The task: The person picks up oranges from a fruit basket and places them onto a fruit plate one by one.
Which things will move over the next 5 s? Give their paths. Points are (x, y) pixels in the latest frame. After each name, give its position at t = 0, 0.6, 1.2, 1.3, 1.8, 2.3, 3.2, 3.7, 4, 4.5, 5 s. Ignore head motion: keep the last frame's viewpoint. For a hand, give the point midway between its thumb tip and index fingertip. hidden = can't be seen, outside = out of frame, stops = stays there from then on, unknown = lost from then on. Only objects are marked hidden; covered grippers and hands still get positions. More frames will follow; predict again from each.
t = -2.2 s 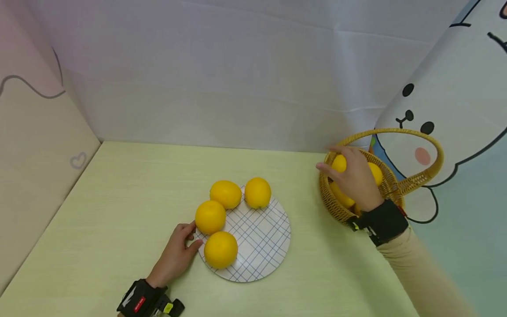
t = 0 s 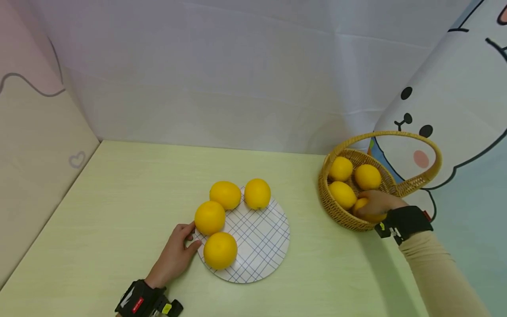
yellow-orange citrus fruit: (369, 210) (373, 207) (374, 202) (373, 201) (351, 199) (308, 202) (249, 219) (242, 222) stops
right hand: (356, 207) (359, 204) (363, 194) (362, 193) (338, 194) (299, 202) (241, 225) (234, 229) (233, 229) (235, 228) (243, 221)

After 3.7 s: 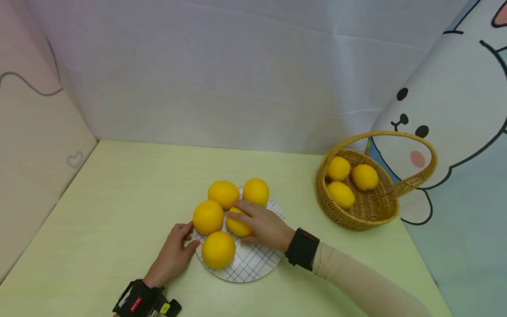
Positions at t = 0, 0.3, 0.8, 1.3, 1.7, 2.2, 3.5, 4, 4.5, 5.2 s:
yellow-orange citrus fruit: (341, 195) (341, 195) (341, 195) (341, 195) (341, 195) (341, 195) (340, 193) (339, 193) (342, 191) (335, 179)
right hand: (233, 229) (232, 229) (234, 228) (242, 220) (272, 186) (325, 160) (333, 182) (331, 186) (334, 184) (327, 177)

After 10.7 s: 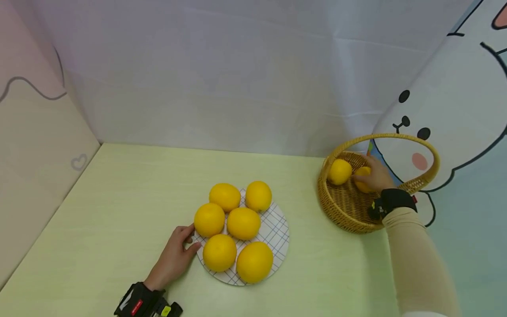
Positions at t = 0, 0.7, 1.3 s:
left hand: (197, 232) (195, 224) (194, 222)
right hand: (355, 164) (355, 171) (355, 179)

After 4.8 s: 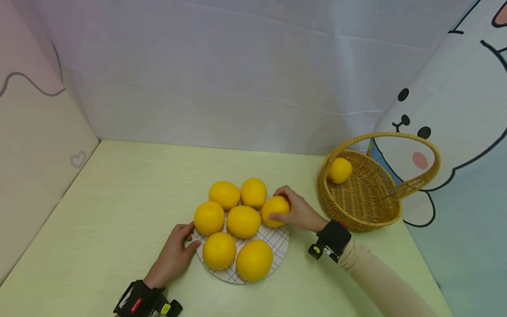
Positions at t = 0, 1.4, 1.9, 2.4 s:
right hand: (271, 206) (277, 195) (303, 171) (344, 154)

